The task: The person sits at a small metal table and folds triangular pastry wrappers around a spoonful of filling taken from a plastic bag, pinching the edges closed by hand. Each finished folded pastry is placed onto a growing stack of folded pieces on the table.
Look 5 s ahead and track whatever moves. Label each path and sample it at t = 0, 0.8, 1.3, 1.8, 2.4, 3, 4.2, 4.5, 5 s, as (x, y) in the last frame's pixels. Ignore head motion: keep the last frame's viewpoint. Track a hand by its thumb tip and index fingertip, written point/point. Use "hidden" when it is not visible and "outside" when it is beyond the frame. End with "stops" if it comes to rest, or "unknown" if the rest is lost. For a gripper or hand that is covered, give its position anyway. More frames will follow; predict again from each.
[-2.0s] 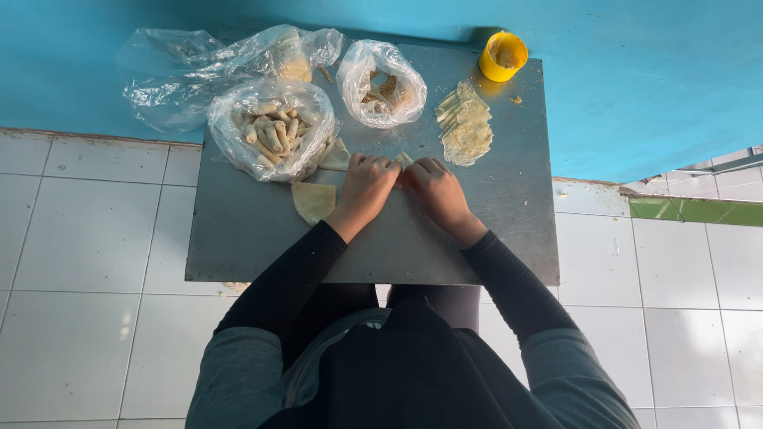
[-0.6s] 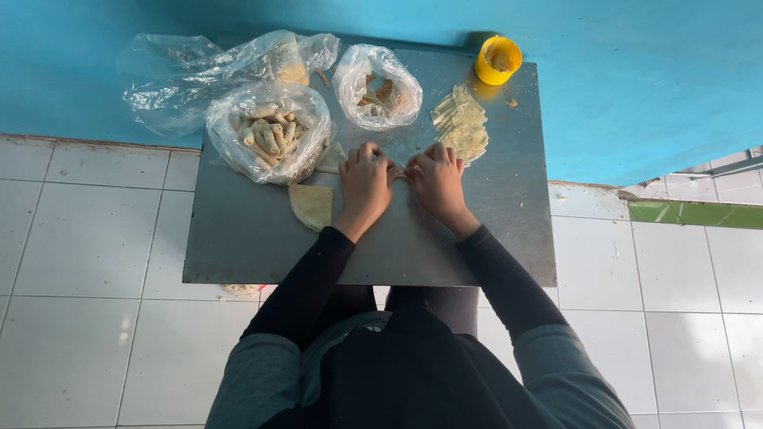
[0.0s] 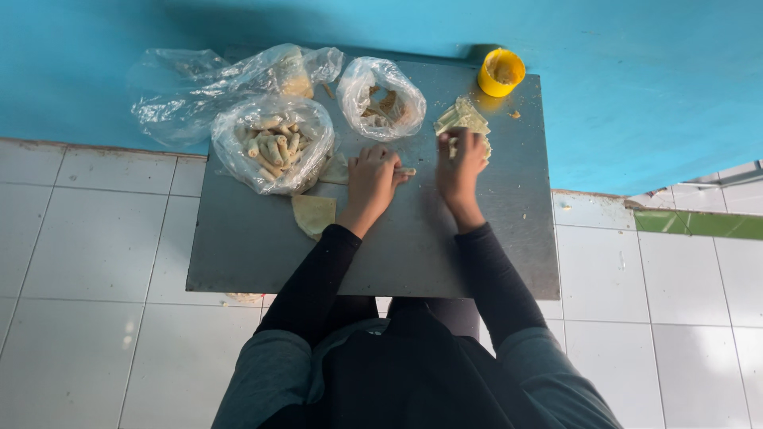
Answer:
small rolled pastry: (405, 173) hidden hidden hidden (332, 143) stops
triangular pastry wrapper: (466, 156) (465, 156) (464, 145) (413, 173) (416, 172) (420, 172) (416, 172) (418, 174) (417, 183)
torn pastry wrapper scrap: (335, 169) (335, 169) (335, 169) (344, 175) (416, 167) (360, 179) (351, 173) stops
left hand: (409, 173)/(399, 164) (448, 163)/(442, 151) (420, 153)/(422, 143) (334, 162)/(336, 159) (423, 159)/(414, 136) (373, 173)/(367, 162) (364, 164)/(370, 152) (404, 171)/(396, 161) (399, 187)/(395, 179)
right hand: (442, 135)/(447, 134) (482, 160)/(492, 154) (477, 139)/(484, 138) (428, 169)/(430, 161) (432, 155)/(423, 150) (446, 149)/(443, 151) (427, 174)/(425, 171) (431, 179)/(441, 172) (435, 179)/(441, 169)

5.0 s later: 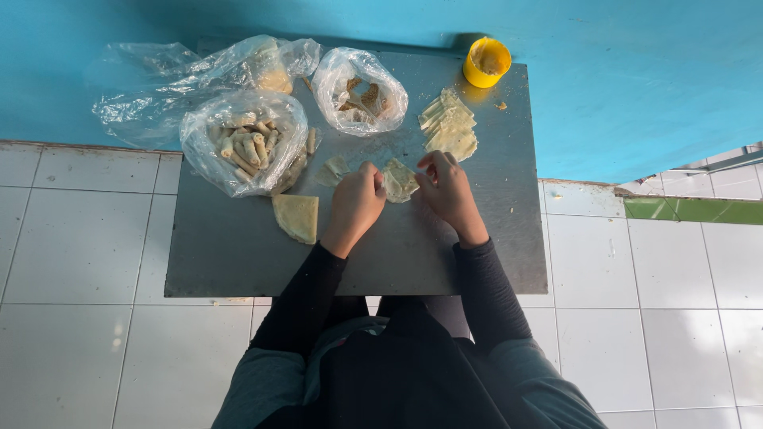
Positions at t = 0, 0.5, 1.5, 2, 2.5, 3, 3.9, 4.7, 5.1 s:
triangular pastry wrapper: (399, 181) (386, 181) (384, 183) (386, 180) (391, 180) (395, 180) (401, 179) (400, 176) (395, 173)
small clear plastic spoon: hidden hidden (363, 111) (363, 86) (376, 110) (414, 165) (423, 160) hidden hidden
left hand: (381, 185)/(376, 178) (372, 185)/(366, 171) (364, 176)/(354, 169) (366, 180)/(355, 179) (370, 183)/(359, 181) (378, 193)/(368, 186) (385, 185)/(385, 177) (391, 185)/(389, 183) (391, 198)/(391, 184)
right hand: (417, 177)/(423, 167) (394, 179)/(393, 176) (369, 118)/(370, 108) (374, 88)/(372, 86) (389, 112)/(387, 108) (438, 173)/(433, 168) (459, 181)/(453, 171) (418, 181)/(423, 175) (401, 184)/(406, 171)

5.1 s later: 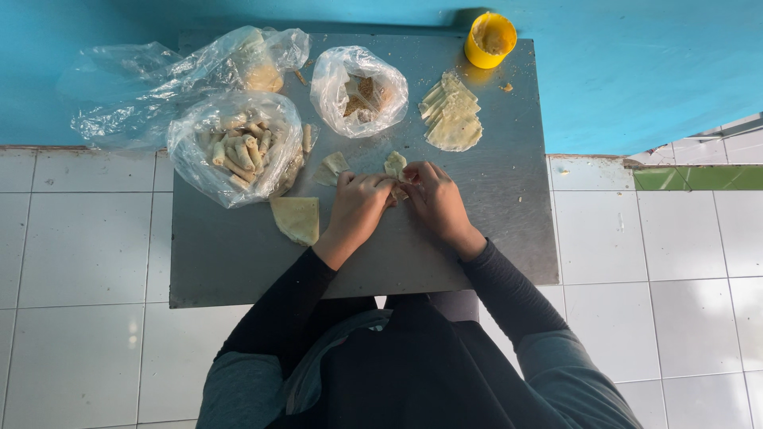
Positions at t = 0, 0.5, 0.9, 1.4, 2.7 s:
left hand: (394, 200)/(394, 185) (390, 176)/(386, 176) (391, 186)/(386, 182) (396, 172)/(387, 168) (381, 158)/(372, 152)
right hand: (404, 185)/(409, 171) (396, 178)/(401, 171) (405, 184)/(403, 176) (401, 169)/(404, 163) (394, 159)/(407, 150)

